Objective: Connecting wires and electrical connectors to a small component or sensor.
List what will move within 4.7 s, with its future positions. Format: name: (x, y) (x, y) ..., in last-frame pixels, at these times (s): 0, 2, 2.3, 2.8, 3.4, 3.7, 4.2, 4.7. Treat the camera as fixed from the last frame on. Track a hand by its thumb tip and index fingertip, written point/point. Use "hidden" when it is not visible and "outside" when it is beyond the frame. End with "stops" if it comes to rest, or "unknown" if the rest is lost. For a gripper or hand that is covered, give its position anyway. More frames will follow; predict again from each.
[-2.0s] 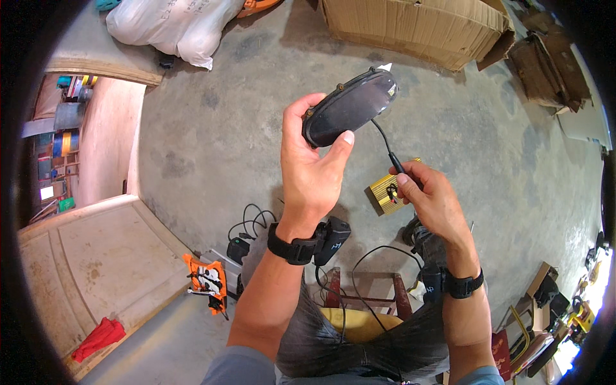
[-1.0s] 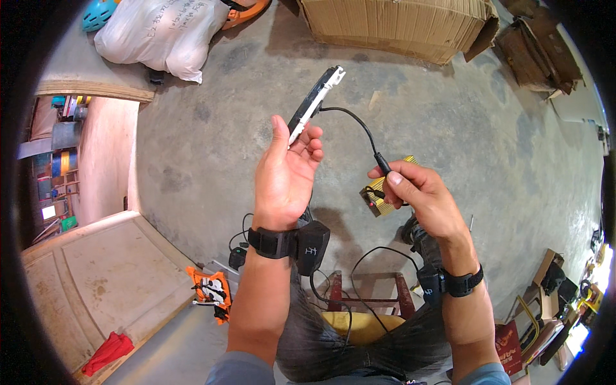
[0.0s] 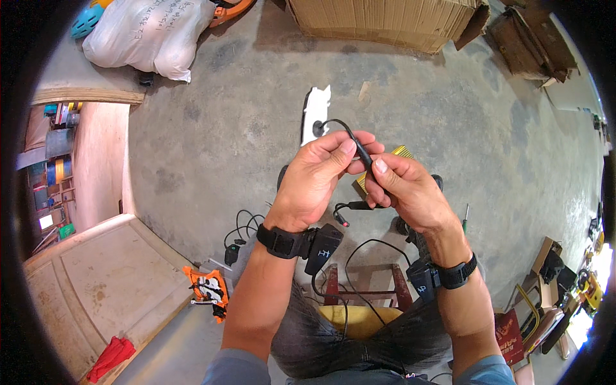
black and white oval display unit with cable and connector: (316, 120) (308, 194) (272, 305) outside outside outside outside outside
left hand: (348, 142)/(370, 140) (365, 229)/(366, 218) (361, 345)/(347, 333) outside outside outside outside outside
right hand: (376, 161)/(364, 181) (380, 233)/(393, 228) (381, 350)/(403, 341) outside outside outside outside outside

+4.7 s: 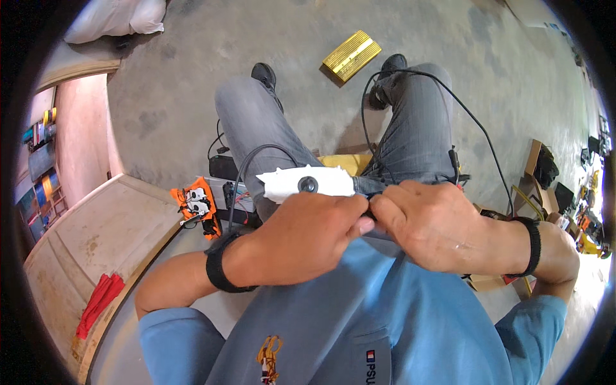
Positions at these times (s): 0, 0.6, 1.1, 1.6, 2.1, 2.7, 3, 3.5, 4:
black and white oval display unit with cable and connector: (307, 183) (298, 230) (298, 223) (305, 205) (313, 219) (311, 221) (311, 219) (315, 211) (331, 195)
left hand: (367, 226)/(346, 223) (366, 293)/(349, 283) (365, 281)/(354, 269) (368, 265)/(363, 250) (371, 270)/(352, 267) (368, 289)/(359, 278) (370, 273)/(350, 267) (371, 266)/(358, 259) (373, 239)/(352, 244)
right hand: (392, 227)/(395, 216) (382, 289)/(398, 279) (394, 276)/(397, 263) (385, 265)/(394, 250) (385, 274)/(395, 260) (389, 286)/(409, 274) (388, 274)/(402, 259) (393, 262)/(413, 250) (399, 231)/(414, 224)

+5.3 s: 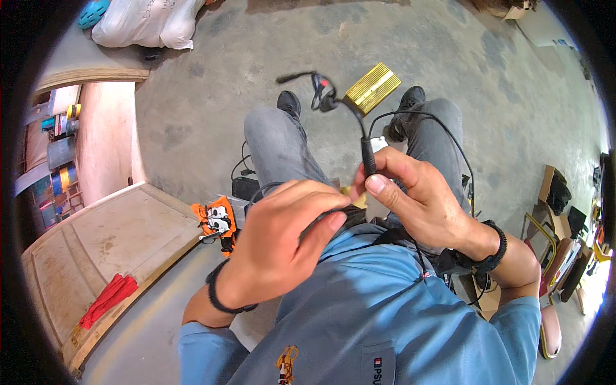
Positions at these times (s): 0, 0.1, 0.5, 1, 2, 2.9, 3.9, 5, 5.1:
black and white oval display unit with cable and connector: (377, 145) (371, 148) (344, 194) (354, 201) (375, 185) (398, 181) (381, 228) (380, 211) (381, 244)
left hand: (340, 218)/(346, 199) (330, 223)/(347, 196) (328, 216)/(331, 196) (344, 235)/(340, 221) (358, 234)/(357, 223) (352, 231)/(348, 218) (371, 261)/(364, 250) (373, 237)/(362, 236) (375, 241)/(366, 241)
right hand: (370, 181)/(361, 178) (364, 187)/(358, 188) (357, 224)/(352, 206) (366, 237)/(361, 224) (373, 234)/(375, 228) (374, 234)/(388, 221) (392, 258)/(397, 253) (392, 233)/(401, 231) (394, 234)/(401, 240)

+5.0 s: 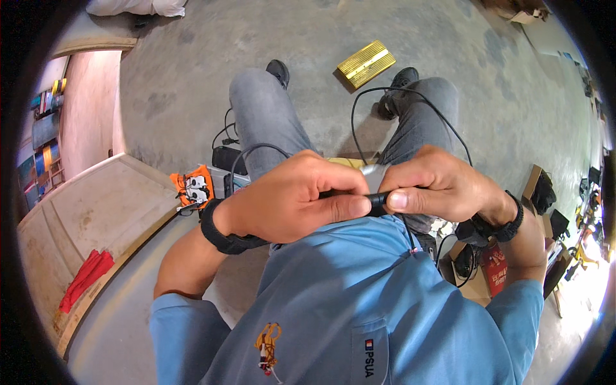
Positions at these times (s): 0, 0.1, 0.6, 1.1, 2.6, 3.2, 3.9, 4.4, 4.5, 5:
black and white oval display unit with cable and connector: (375, 178) (375, 214) (380, 166) (379, 167) (414, 163) (390, 214) (413, 172) (417, 195) (412, 204) (410, 203)
left hand: (367, 205)/(353, 205) (370, 209)/(357, 211) (364, 185)/(358, 182) (359, 180)/(360, 183) (367, 216)/(364, 203) (375, 236)/(366, 224) (364, 233)/(360, 221) (363, 267)/(344, 257) (363, 276)/(343, 264) (360, 285)/(344, 272)
right hand: (388, 202)/(395, 202) (391, 203)/(395, 212) (391, 195)/(387, 198) (399, 197)/(387, 180) (385, 222)/(385, 203) (398, 228)/(394, 224) (383, 236)/(392, 220) (377, 267)/(392, 251) (377, 274)/(394, 258) (379, 283)/(394, 265)

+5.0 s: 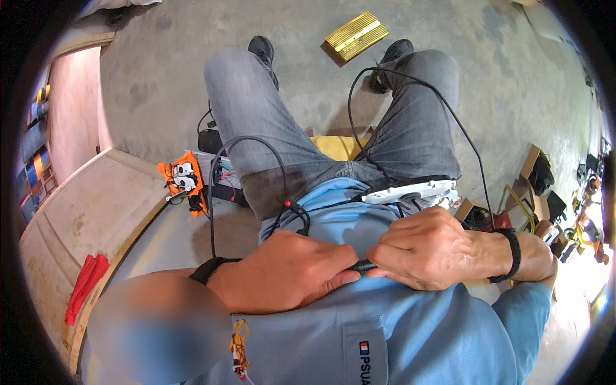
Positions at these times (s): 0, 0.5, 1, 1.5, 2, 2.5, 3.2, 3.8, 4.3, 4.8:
black and white oval display unit with cable and connector: (408, 192) (381, 164) (379, 157) (382, 151) (380, 148) (318, 123) (301, 104) (251, 135) (274, 122) (259, 137)
left hand: (354, 283)/(336, 269) (330, 200)/(363, 167) (301, 187)/(309, 168) (283, 172)/(300, 136) (282, 149)/(292, 117) (371, 176)/(384, 110) (347, 142)/(341, 125) (356, 164)/(353, 144) (357, 167)/(357, 147) (363, 168)/(361, 149)
right hand: (374, 280)/(391, 260) (392, 210)/(383, 206) (398, 202)/(390, 194) (408, 166)/(394, 168) (410, 163)/(396, 163) (391, 149)/(374, 129) (418, 176)/(416, 148) (388, 171)/(385, 149) (392, 172)/(384, 152) (387, 172)/(384, 162)

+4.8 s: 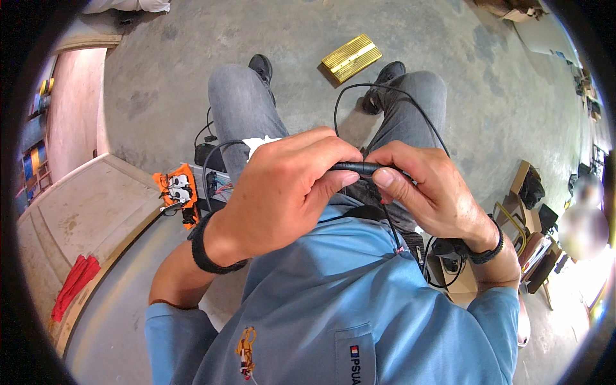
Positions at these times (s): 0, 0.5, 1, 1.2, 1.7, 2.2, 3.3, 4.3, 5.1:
black and white oval display unit with cable and connector: (260, 145) (271, 140) (285, 137) (290, 138) (272, 155) (288, 186) (288, 166) (281, 156) (337, 155)
left hand: (355, 177)/(353, 159) (354, 190)/(351, 173) (359, 215)/(356, 199) (355, 210)/(350, 201) (346, 199)/(345, 185) (346, 240)/(343, 227) (332, 235)/(341, 216) (359, 242)/(329, 228) (352, 127)/(335, 150)
right hand: (377, 182)/(374, 173) (372, 196)/(369, 172) (384, 214)/(371, 202) (384, 213)/(372, 210) (386, 207)/(386, 186) (382, 246)/(384, 223) (364, 231)/(361, 249) (363, 254)/(366, 254) (359, 150)/(376, 143)

